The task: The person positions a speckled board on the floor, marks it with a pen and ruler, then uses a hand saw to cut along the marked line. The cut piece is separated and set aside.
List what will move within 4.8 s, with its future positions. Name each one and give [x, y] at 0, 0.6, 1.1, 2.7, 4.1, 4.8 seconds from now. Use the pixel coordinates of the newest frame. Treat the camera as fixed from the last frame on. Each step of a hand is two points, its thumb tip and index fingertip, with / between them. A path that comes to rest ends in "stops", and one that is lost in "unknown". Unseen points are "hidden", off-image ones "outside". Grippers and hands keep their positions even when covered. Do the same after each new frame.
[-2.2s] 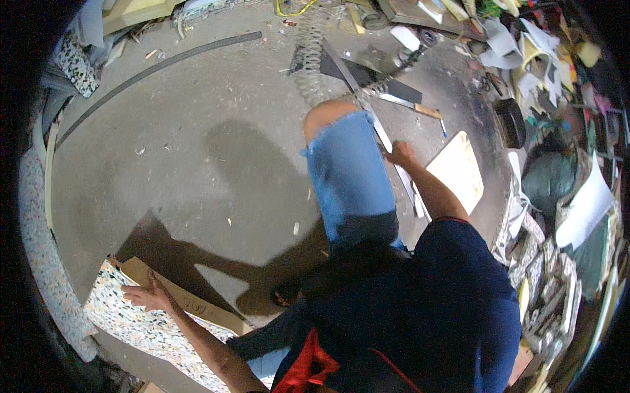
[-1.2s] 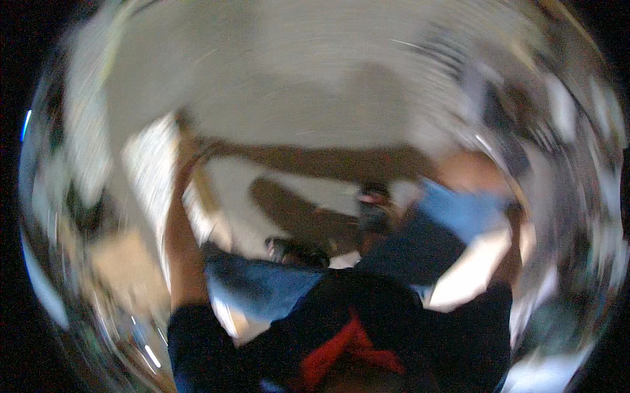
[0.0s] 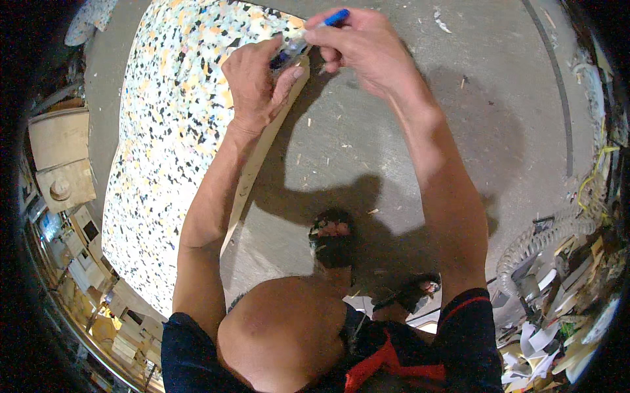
blue marker pen: [313, 32] outside [313, 30] [319, 23] outside [164, 1]
blue pen cap: [280, 59] [260, 52] [255, 47] [262, 49] [184, 48] [279, 145]
left hand: [296, 68]/[280, 45] [271, 53]/[264, 43] [269, 46]/[247, 26] [270, 48]/[248, 29] [166, 44]/[150, 51] [171, 68]/[166, 68]
right hand: [304, 28]/[305, 35] outside [311, 15]/[316, 21] [306, 21]/[317, 25] [213, 9]/[217, 8] [162, 8]/[161, 4]

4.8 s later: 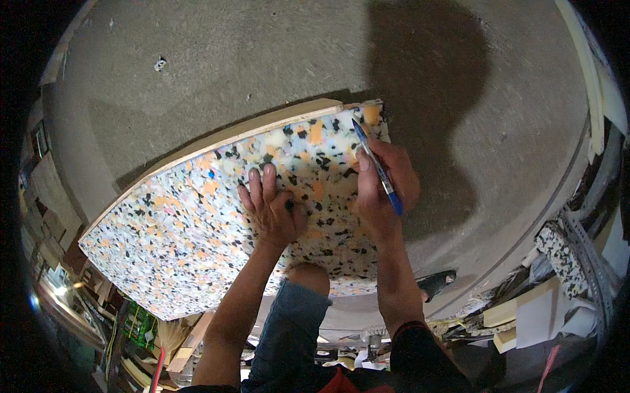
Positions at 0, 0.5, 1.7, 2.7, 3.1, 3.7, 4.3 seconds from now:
blue marker pen: [377, 167] [375, 160] [377, 162] [425, 308] [398, 285] [388, 283] [387, 286]
blue pen cap: [289, 205] [290, 210] [288, 208] [290, 180] [274, 226] [263, 238] [263, 242]
left hand: [292, 197]/[287, 192] [291, 201]/[285, 194] [292, 202]/[283, 192] [320, 189]/[281, 149] [293, 238]/[275, 209] [272, 246]/[266, 222] [277, 248]/[261, 228]
right hand: [363, 159]/[369, 143] [362, 153]/[366, 137] [363, 154]/[368, 139] [418, 302]/[422, 295] [393, 285]/[394, 276] [387, 283]/[387, 274] [385, 284]/[386, 277]

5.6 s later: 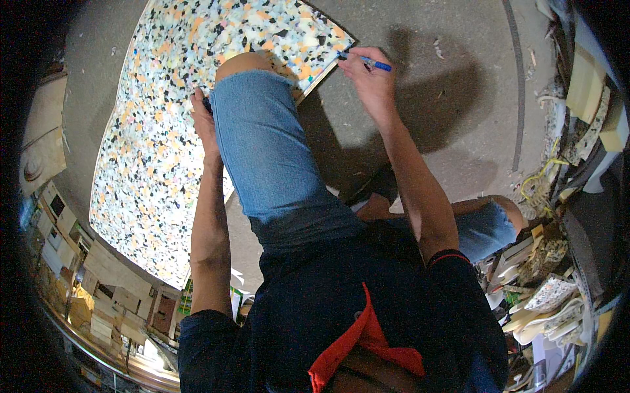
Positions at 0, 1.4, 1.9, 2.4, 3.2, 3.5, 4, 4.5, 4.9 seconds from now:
blue marker pen: [364, 61] [426, 166] [577, 221] hidden hidden hidden hidden hidden hidden
blue pen cap: [207, 103] [334, 154] [558, 198] hidden hidden hidden hidden hidden hidden
long steel ruler: hidden hidden [420, 249] [420, 249] [409, 232] [385, 241] [400, 201] [449, 128] [407, 67]
long saw knife with wooden handle: hidden hidden hidden [452, 265] [452, 265] [452, 265] [452, 265] [452, 265] [461, 235]
left hand: [226, 105]/[196, 90] [331, 174]/[335, 131] [435, 165]/[450, 126] [337, 117]/[339, 97] [394, 87]/[398, 71] [400, 122]/[400, 116] [394, 146]/[393, 142] [435, 106]/[430, 107] [383, 52]/[385, 59]
right hand: [349, 57]/[350, 52] [409, 127]/[395, 114] [580, 206]/[572, 193] [431, 165]/[430, 160] [376, 244]/[374, 246] [319, 270]/[319, 269] [352, 244]/[351, 245] [422, 216]/[423, 213] [430, 240]/[432, 239]

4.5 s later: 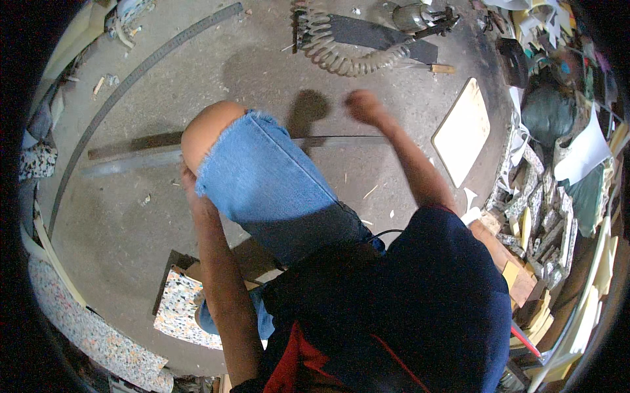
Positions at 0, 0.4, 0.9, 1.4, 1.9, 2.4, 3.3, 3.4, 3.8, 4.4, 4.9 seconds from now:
long steel ruler: [202, 152] [172, 210] [194, 261] [204, 265] [175, 293] [172, 293] [176, 288] [178, 280] [183, 279] stops
long saw knife with wooden handle: [421, 67] [359, 68] [263, 86] [181, 117] [190, 68] [140, 256] [154, 286] [155, 283] [150, 289] [148, 294] [151, 286]
left hand: [194, 161]/[201, 155] [172, 216]/[178, 207] [175, 292]/[175, 283] [194, 335]/[191, 329] [170, 308]/[173, 305] [168, 307]/[166, 316] [170, 306]/[164, 315] [170, 308]/[164, 317] stops
right hand: [348, 109]/[346, 105] [404, 67]/[405, 62] [363, 74]/[364, 69] [214, 83]/[207, 71] [270, 22]/[267, 5] [171, 212]/[166, 198] [194, 244]/[190, 225] [195, 239]/[194, 223] [199, 243]/[196, 229] [199, 251]/[197, 237] [200, 243]/[198, 231]

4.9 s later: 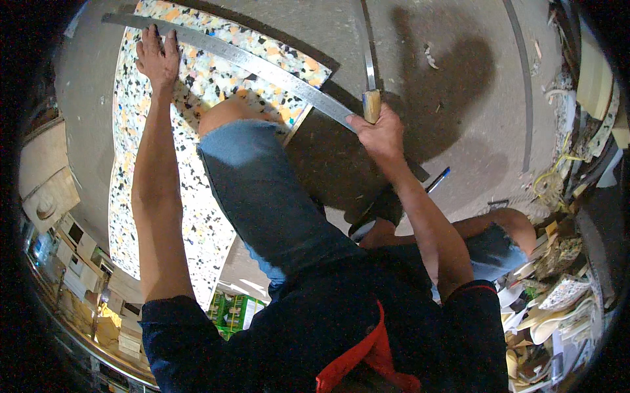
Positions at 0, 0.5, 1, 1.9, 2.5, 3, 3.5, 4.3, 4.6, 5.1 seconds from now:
long steel ruler: [281, 79] [264, 60] [276, 63] stops
long saw knife with wooden handle: [369, 67] [368, 56] [165, 6] [149, 15] [138, 17] [144, 13] [158, 14] [192, 20] [199, 20] [204, 29]
right hand: [351, 117]/[365, 114] [360, 112]/[382, 101] [215, 28]/outside [199, 21]/[177, 3] [176, 27]/[162, 6] [179, 19]/[170, 2] [194, 12]/outside [231, 20]/[208, 8] [243, 25]/[220, 11] [251, 37]/[224, 17]

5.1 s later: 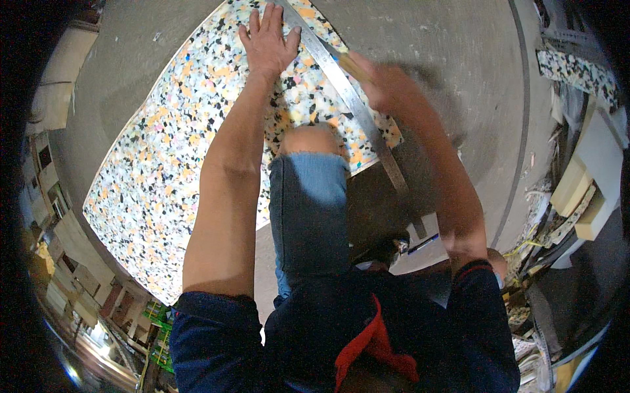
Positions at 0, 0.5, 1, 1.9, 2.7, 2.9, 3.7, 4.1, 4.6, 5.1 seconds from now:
speckled foam-covered wooden board: [219, 138] [219, 138] [219, 138] [219, 138] [219, 138] [219, 138] [219, 138] [200, 164] [224, 146] [329, 182]
long steel ruler: [349, 96] [349, 96] [349, 96] [349, 96] [349, 96] [349, 96] [478, 149] [543, 151] stops
long saw knife with wooden handle: [331, 49] [346, 75] [360, 98] [392, 157] [401, 185] [416, 206] [486, 147] [421, 127] [410, 127] [488, 100]
narrow speckled foam strip: hidden hidden hidden hidden [355, 91] [355, 91] [357, 69] stops
right hand: [364, 83]/[352, 52] [381, 118]/[371, 82] [389, 141]/[380, 107] [416, 198]/[410, 166] [426, 222]/[421, 197] [441, 246]/[441, 226] [466, 171]/[478, 170] [390, 153]/[389, 150] [388, 148]/[375, 146] [468, 185]/[447, 181]

